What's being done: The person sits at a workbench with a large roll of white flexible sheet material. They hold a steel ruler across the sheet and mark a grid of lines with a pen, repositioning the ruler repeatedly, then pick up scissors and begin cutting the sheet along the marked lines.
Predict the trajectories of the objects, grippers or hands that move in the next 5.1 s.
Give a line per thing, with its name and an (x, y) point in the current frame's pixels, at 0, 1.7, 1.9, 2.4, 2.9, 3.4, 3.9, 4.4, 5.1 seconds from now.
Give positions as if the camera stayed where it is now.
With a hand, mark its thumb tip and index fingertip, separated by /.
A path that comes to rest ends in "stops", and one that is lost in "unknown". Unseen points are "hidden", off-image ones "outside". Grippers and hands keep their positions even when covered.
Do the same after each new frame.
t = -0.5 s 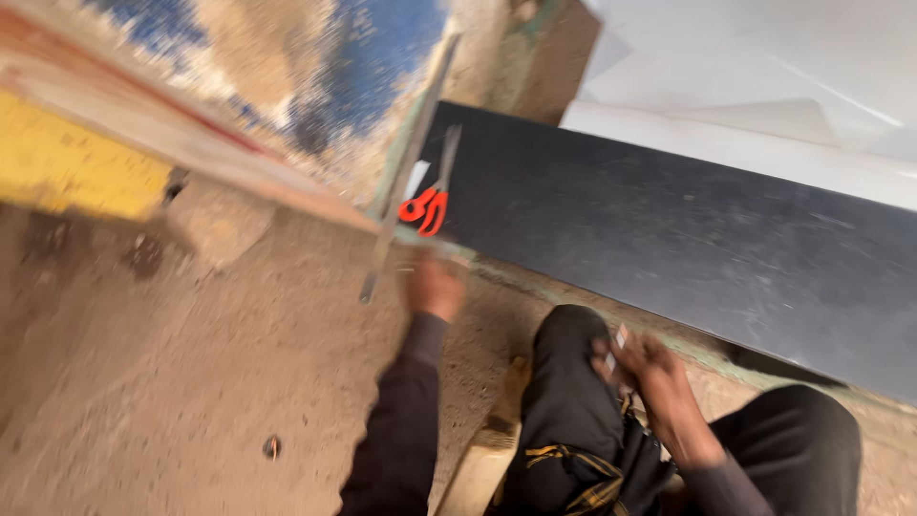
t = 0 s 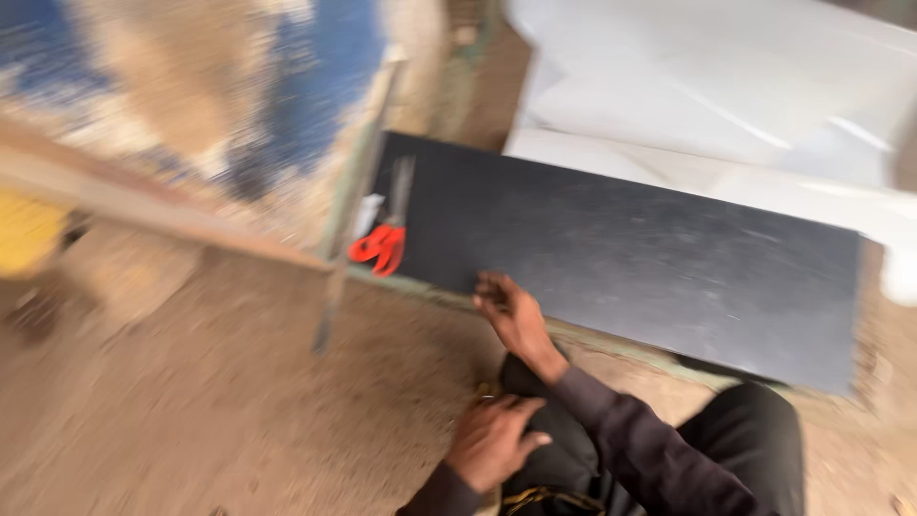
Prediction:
red-handled scissors: (390, 229) (390, 229) (389, 226) (433, 239) (621, 418) (582, 404) (557, 403) (559, 427) (544, 356)
large white sheet with drawn grid: (709, 93) (668, 57) (727, 113) (794, 173) (857, 288) (791, 294) (743, 308) (755, 299) (691, 262)
left hand: (548, 438)/(536, 399) (591, 218)/(582, 208) (439, 211)/(409, 185) (467, 238)/(445, 230) (699, 402)/(706, 400) (661, 399)/(661, 388) (601, 392)/(613, 379) (596, 397)/(618, 386) (579, 366)/(591, 359)
right hand: (477, 297)/(483, 272) (748, 224)/(753, 205) (799, 312)/(804, 285) (845, 412)/(818, 382) (838, 497)/(809, 464) outside outside/(617, 472) (613, 503)/(594, 463) (698, 400)/(708, 387)

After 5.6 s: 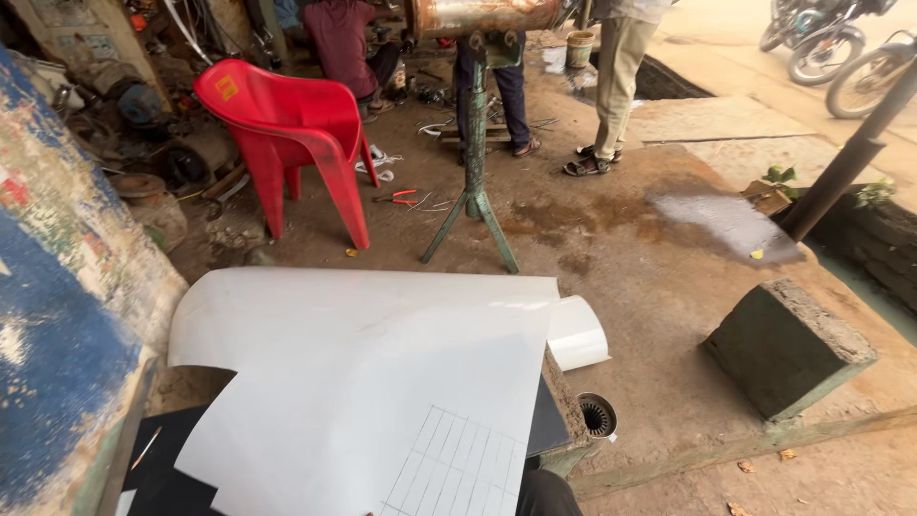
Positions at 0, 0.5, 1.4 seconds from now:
red-handled scissors: (432, 510) (513, 468) (460, 461)
right hand: (482, 460)/(501, 448) (487, 468)/(516, 454) (443, 488)/(450, 480)

